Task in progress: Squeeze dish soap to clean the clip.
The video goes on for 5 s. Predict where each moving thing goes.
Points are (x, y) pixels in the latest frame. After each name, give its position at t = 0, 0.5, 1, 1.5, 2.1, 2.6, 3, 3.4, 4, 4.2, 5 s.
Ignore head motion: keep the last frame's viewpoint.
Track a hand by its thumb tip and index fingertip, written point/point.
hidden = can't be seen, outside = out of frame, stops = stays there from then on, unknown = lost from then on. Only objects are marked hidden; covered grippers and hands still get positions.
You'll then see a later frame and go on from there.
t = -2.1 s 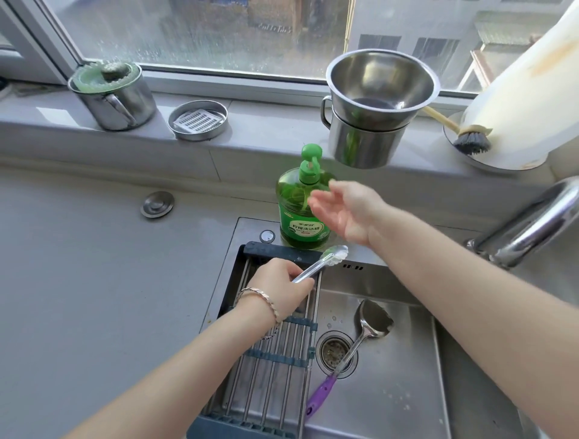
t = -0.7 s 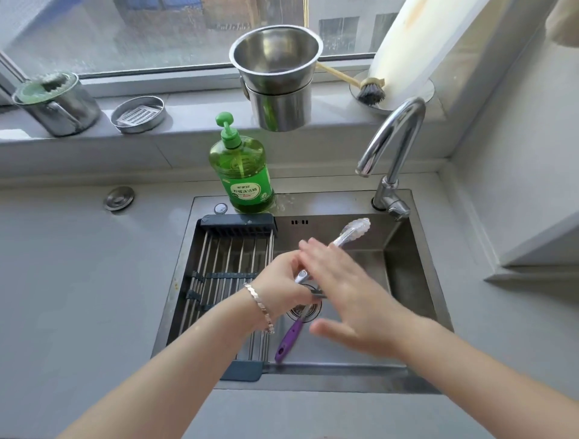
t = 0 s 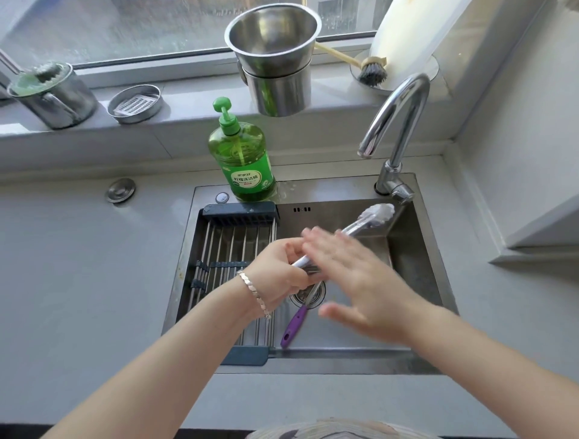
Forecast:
metal tongs: (330, 246) (325, 240) (325, 243) (327, 260) (338, 278) (333, 275) (328, 280) (325, 288) (324, 269) (328, 279) (322, 277)
left hand: (307, 287)/(334, 256) (306, 289)/(345, 257) (297, 294)/(341, 256) (318, 288)/(335, 277) (321, 292)/(319, 287) (312, 257)/(323, 277) (309, 245)/(331, 284) (314, 254)/(319, 291) (306, 269)/(293, 288) (312, 284)/(289, 303) (307, 278)/(296, 299)
right hand: (305, 295)/(304, 238) (310, 299)/(312, 240) (310, 291)/(308, 235) (337, 267)/(343, 238) (362, 255)/(362, 261) (358, 237)/(379, 220) (323, 298)/(337, 251) (349, 285)/(345, 273) (382, 286)/(374, 280) (386, 274)/(373, 271) (340, 294)/(359, 304)

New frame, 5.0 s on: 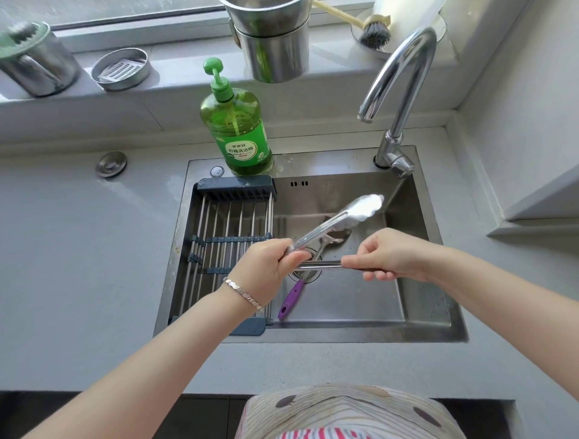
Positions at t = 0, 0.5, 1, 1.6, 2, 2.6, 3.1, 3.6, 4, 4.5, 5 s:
metal tongs: (318, 246) (279, 234) (227, 166) (227, 170) (233, 163) (316, 181) (336, 202) (306, 218) (292, 208) (300, 227) (308, 211)
left hand: (303, 247)/(292, 268) (255, 199)/(257, 212) (227, 163)/(220, 181) (229, 164)/(223, 180) (235, 166)/(228, 177) (302, 207)/(302, 208) (323, 241)/(338, 224) (306, 247)/(334, 224) (295, 200)/(311, 217) (300, 220)/(315, 222) (309, 271)/(335, 247)
right hand: (337, 263)/(355, 273) (315, 228)/(317, 236) (204, 64)/(208, 89) (205, 72)/(207, 81) (240, 90)/(224, 104) (274, 242)/(285, 191) (291, 261)/(296, 213) (314, 244)/(315, 187) (311, 246)/(304, 192) (325, 245)/(316, 199) (279, 300)/(270, 232)

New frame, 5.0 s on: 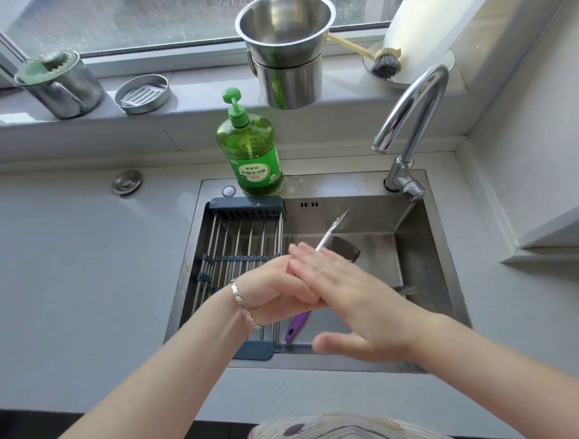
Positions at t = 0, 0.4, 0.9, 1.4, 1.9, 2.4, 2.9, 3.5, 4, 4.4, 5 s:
metal tongs: (324, 241) (320, 247) (342, 232) (327, 260) (325, 254) (320, 273) (318, 274) (326, 273) (321, 283) (324, 281) (334, 282)
left hand: (325, 302)/(351, 278) (316, 308)/(355, 261) (340, 276)/(349, 271) (298, 266)/(299, 274) (319, 265)/(316, 277) (318, 274)/(296, 280) (297, 266)/(303, 261) (296, 256)/(304, 255) (297, 260)/(304, 257) (295, 257)/(302, 256) (306, 266)/(323, 257)
right hand: (297, 334)/(286, 259) (307, 309)/(303, 247) (308, 305)/(309, 243) (317, 284)/(336, 238) (330, 275)/(349, 218) (371, 253)/(368, 248) (382, 262)/(374, 258) (379, 277)/(364, 278) (331, 283)/(360, 304) (341, 286)/(346, 310) (353, 283)/(353, 296)

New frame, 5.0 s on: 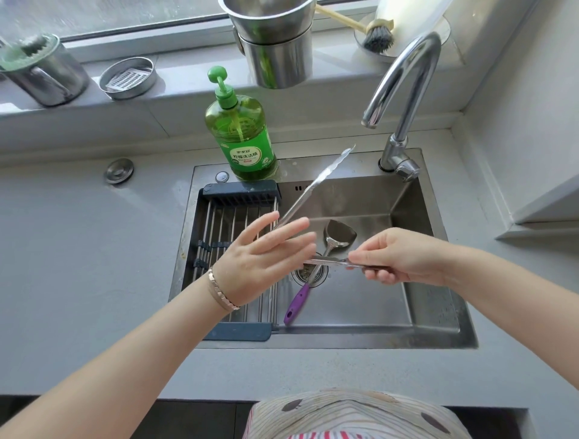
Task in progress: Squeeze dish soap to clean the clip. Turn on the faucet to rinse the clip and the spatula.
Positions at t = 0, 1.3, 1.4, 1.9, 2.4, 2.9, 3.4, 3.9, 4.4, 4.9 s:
metal tongs: (326, 261) (309, 236) (310, 236) (304, 239) (342, 189) (354, 174) (349, 174) (360, 161) (365, 172) (330, 190)
chrome faucet handle: (408, 169) (408, 169) (408, 169) (408, 169) (407, 157) (410, 161) stops
left hand: (297, 246)/(313, 235) (300, 225)/(308, 251) (300, 223)/(311, 250) (304, 226)/(303, 252) (334, 185)/(334, 205) (345, 171)/(345, 189) (337, 175)/(343, 197) (355, 167)/(343, 198) (357, 173)/(359, 198) (320, 196)/(311, 230)
right hand: (344, 261)/(344, 274) (319, 272)/(317, 242) (320, 274)/(317, 241) (402, 222)/(393, 223) (393, 165)/(392, 178) (406, 172)/(397, 181) (393, 169)/(383, 189) (347, 165)/(340, 165) (363, 159)/(362, 154) (339, 168)/(337, 163)

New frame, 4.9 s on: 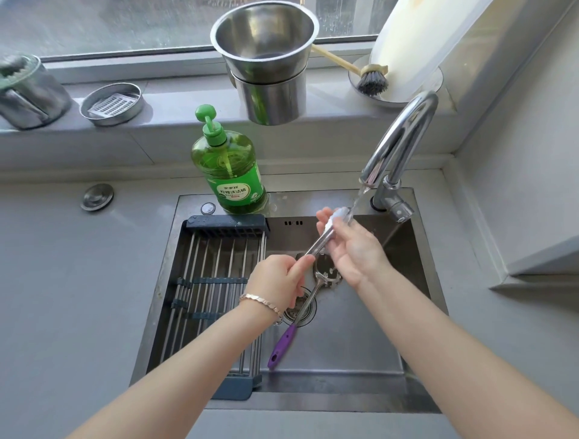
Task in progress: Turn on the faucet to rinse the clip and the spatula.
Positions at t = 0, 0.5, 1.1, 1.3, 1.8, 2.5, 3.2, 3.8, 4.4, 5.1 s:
metal tongs: (321, 242) (323, 247) (330, 261) (320, 275) (298, 252) (355, 236) (327, 245) (336, 242) (355, 226) (309, 245)
left hand: (309, 249)/(300, 286) (314, 254)/(307, 288) (314, 273)/(330, 251) (307, 262)/(267, 237) (287, 266)/(291, 255) (359, 231)/(352, 244) (324, 254)/(316, 263) (340, 244)/(337, 275) (350, 225)/(344, 242) (312, 253)/(312, 261)
right hand: (331, 218)/(329, 213) (327, 215)/(320, 228) (345, 228)/(341, 224) (351, 209)/(343, 218) (332, 223)/(321, 222) (393, 210)/(384, 205) (330, 221)/(323, 225) (346, 206)/(335, 208) (398, 204)/(390, 197) (367, 238)/(370, 236)

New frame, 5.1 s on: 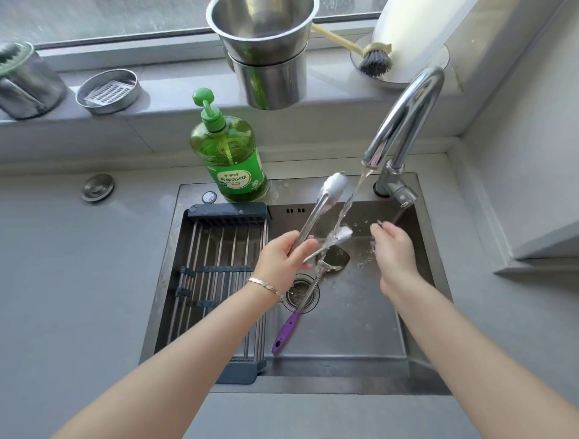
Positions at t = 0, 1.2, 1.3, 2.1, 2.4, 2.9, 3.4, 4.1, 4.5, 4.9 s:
metal tongs: (312, 231) (347, 237) (351, 232) (324, 251) (317, 269) (280, 287) (286, 282) (253, 257) (301, 218) (319, 203)
steel spatula with purple handle: (308, 294) (308, 294) (308, 294) (308, 294) (308, 294) (307, 291) (331, 264) (370, 258) (361, 264) (370, 262)
left hand: (315, 239)/(315, 247) (346, 225)/(351, 240) (346, 223)/(348, 234) (327, 234)/(328, 235) (326, 242)/(333, 248) (291, 270)/(283, 252) (292, 267)/(295, 258) (275, 238)/(278, 252) (317, 232)/(312, 226) (331, 209)/(326, 220)
right hand: (370, 223)/(374, 221) (360, 215)/(359, 209) (376, 212)/(372, 211) (347, 278)/(339, 282) (368, 309)/(360, 311) (307, 285)/(311, 283) (327, 266)/(331, 262) (384, 249)/(391, 248) (379, 268)/(380, 266) (382, 272)/(383, 269)

